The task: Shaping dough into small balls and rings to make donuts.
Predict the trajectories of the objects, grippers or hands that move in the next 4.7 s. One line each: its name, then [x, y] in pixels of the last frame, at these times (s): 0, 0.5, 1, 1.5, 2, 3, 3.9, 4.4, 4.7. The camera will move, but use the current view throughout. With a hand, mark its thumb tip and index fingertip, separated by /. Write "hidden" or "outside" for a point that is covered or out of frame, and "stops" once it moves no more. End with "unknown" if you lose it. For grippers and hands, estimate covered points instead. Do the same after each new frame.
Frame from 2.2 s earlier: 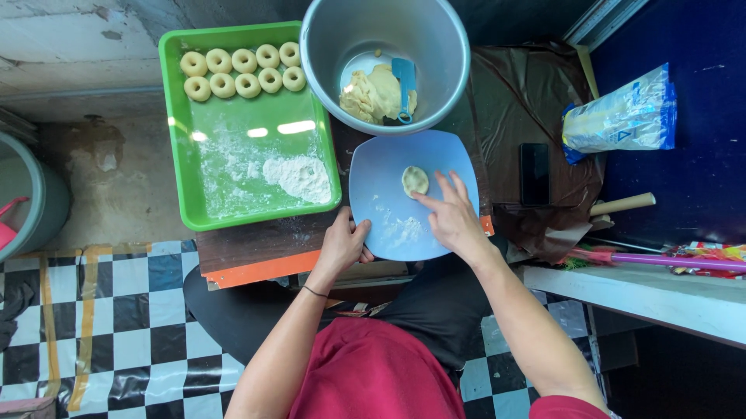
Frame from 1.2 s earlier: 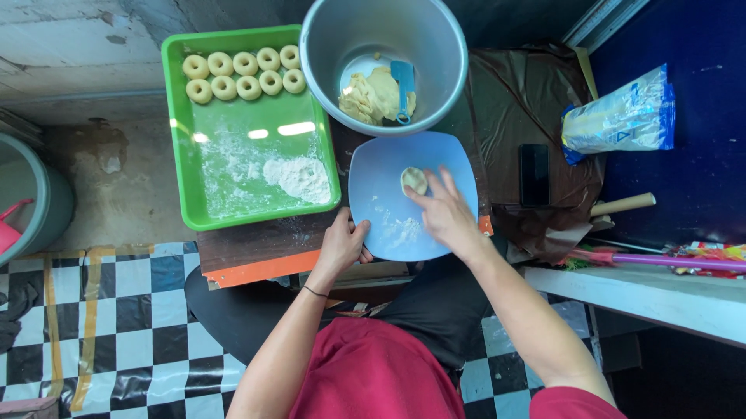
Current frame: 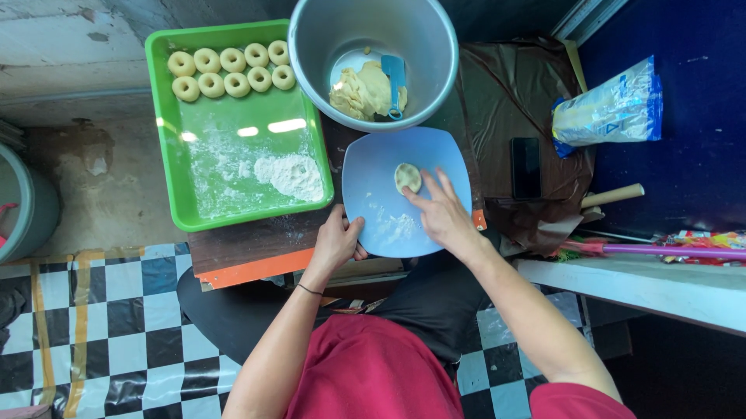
right hand: [427, 209]/[403, 193] [420, 197]/[399, 194] [416, 191]/[397, 184] [414, 181]/[397, 172] [428, 200]/[410, 178] [417, 194]/[399, 171] [406, 185]/[397, 169] [394, 218]/[398, 187] [394, 188]/[395, 168]

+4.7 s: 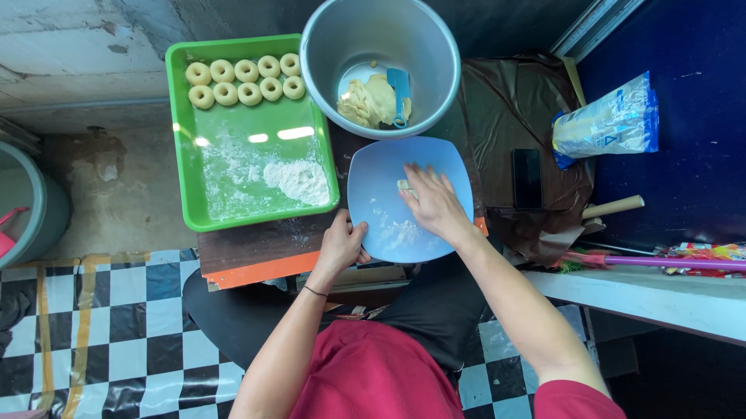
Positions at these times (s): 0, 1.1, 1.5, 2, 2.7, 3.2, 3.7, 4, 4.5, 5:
small piece of dough: [406, 187] [404, 198] [404, 201] [411, 200] [412, 222] [409, 216] [418, 209] [416, 196] [415, 182] [414, 181]
left hand: [363, 226]/[360, 225] [364, 225]/[360, 223] [362, 226]/[357, 222] [386, 216]/[374, 200] [411, 240]/[405, 205] [407, 229]/[403, 208] [416, 219]/[408, 202] [409, 204]/[400, 198] [413, 196]/[409, 188] [416, 198]/[404, 185]
right hand: [401, 195]/[402, 175] [396, 224]/[409, 196] [411, 220]/[402, 200] [407, 210]/[420, 196] [442, 215]/[411, 210] [428, 229]/[433, 195] [425, 220]/[434, 203] [419, 215]/[433, 197] [423, 203]/[427, 191] [431, 219]/[423, 196]

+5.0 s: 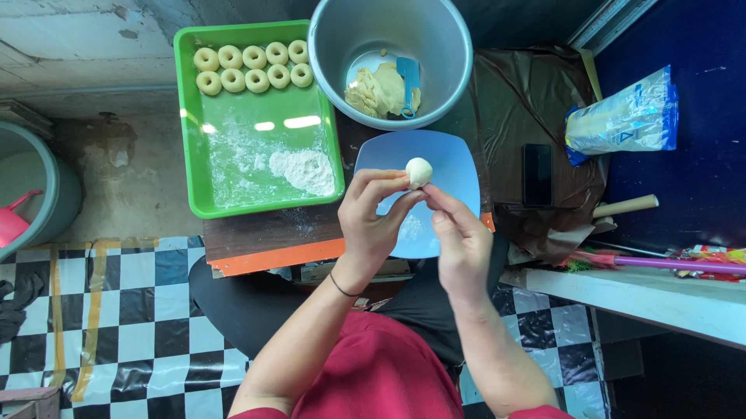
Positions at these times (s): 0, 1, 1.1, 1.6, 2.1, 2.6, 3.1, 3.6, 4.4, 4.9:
small piece of dough: [418, 172] [421, 206] [419, 208] [416, 209] [421, 208] [398, 222] hidden hidden hidden [396, 199]
left hand: [420, 189]/[407, 176] [409, 216]/[411, 201] [416, 229]/[411, 189] [424, 215]/[410, 202] [411, 200]/[413, 198] [390, 169]/[434, 167] [360, 167]/[406, 139] [385, 187]/[435, 175] [410, 200]/[445, 184] [379, 178]/[413, 172]
right hand: [434, 212]/[427, 187] [431, 210]/[426, 185] [428, 216]/[427, 188] [417, 225]/[423, 193] [421, 221]/[429, 191] [394, 230]/[395, 201] [380, 269]/[383, 183] [371, 278]/[382, 190] [405, 228]/[426, 152] [443, 192]/[443, 167]

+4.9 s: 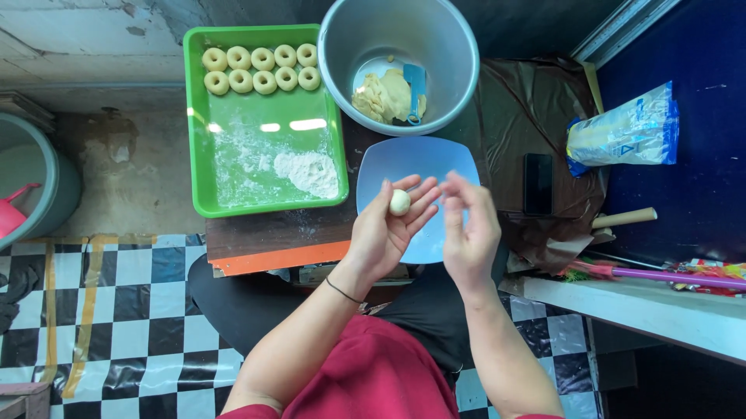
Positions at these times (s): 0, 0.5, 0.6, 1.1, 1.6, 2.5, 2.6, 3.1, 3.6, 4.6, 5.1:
small piece of dough: [399, 203] [403, 217] [403, 216] [418, 218] [434, 220] [421, 215] [419, 214] [423, 212] [427, 217] [411, 225] hidden
left hand: [383, 181]/[416, 176] [384, 178]/[425, 168] [384, 177]/[423, 169] [420, 235]/[426, 171] [395, 186]/[438, 165] [411, 211]/[411, 209] [410, 211]/[409, 210] [410, 216]/[407, 201] [414, 214]/[417, 207] [396, 188]/[432, 181] [395, 208]/[425, 186]
right hand: [447, 198]/[448, 172] [408, 227]/[406, 197] [415, 230]/[418, 196] [490, 238]/[479, 155] [428, 236]/[438, 204] [417, 225]/[421, 198] [416, 225]/[421, 199] [420, 227]/[426, 197] [425, 225]/[427, 200] [433, 220]/[441, 176] [395, 238]/[409, 168]

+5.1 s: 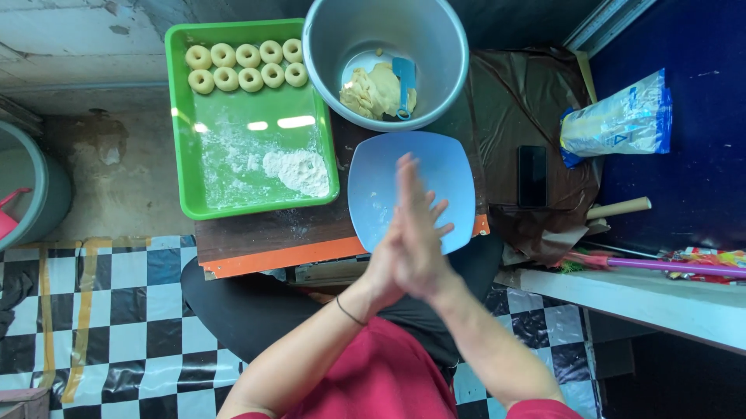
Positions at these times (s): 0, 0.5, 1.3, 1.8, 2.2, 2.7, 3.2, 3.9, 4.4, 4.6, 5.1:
left hand: [388, 206]/[418, 182] [344, 197]/[375, 182] [364, 220]/[362, 218] stops
right hand: [388, 237]/[399, 165] [404, 214]/[390, 208] [407, 200]/[400, 184] [415, 192]/[406, 175] [409, 202]/[400, 187] [416, 202]/[406, 187] [413, 206]/[405, 187] [419, 167]/[426, 149] [419, 171]/[420, 157] [397, 198]/[395, 175] [393, 198]/[393, 176]

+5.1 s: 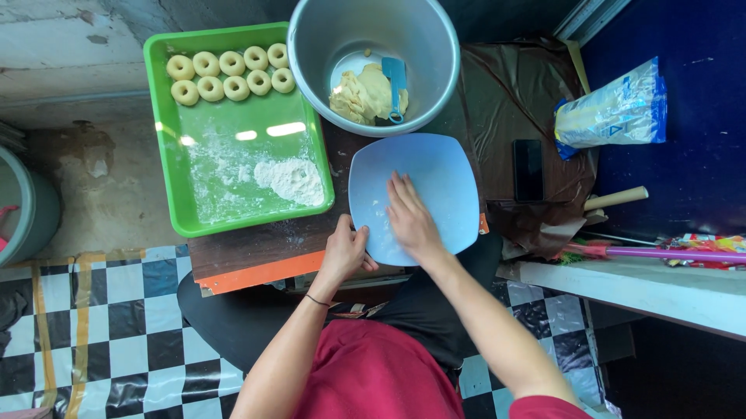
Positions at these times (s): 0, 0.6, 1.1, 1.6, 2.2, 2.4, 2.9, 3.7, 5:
right hand: [389, 205]/[387, 183] [406, 209]/[397, 191] [400, 211]/[393, 192] [394, 207]/[391, 186] [406, 210]/[395, 198] [412, 176]/[410, 165] [420, 187]/[421, 172] [390, 199]/[384, 180] [414, 200]/[411, 183]

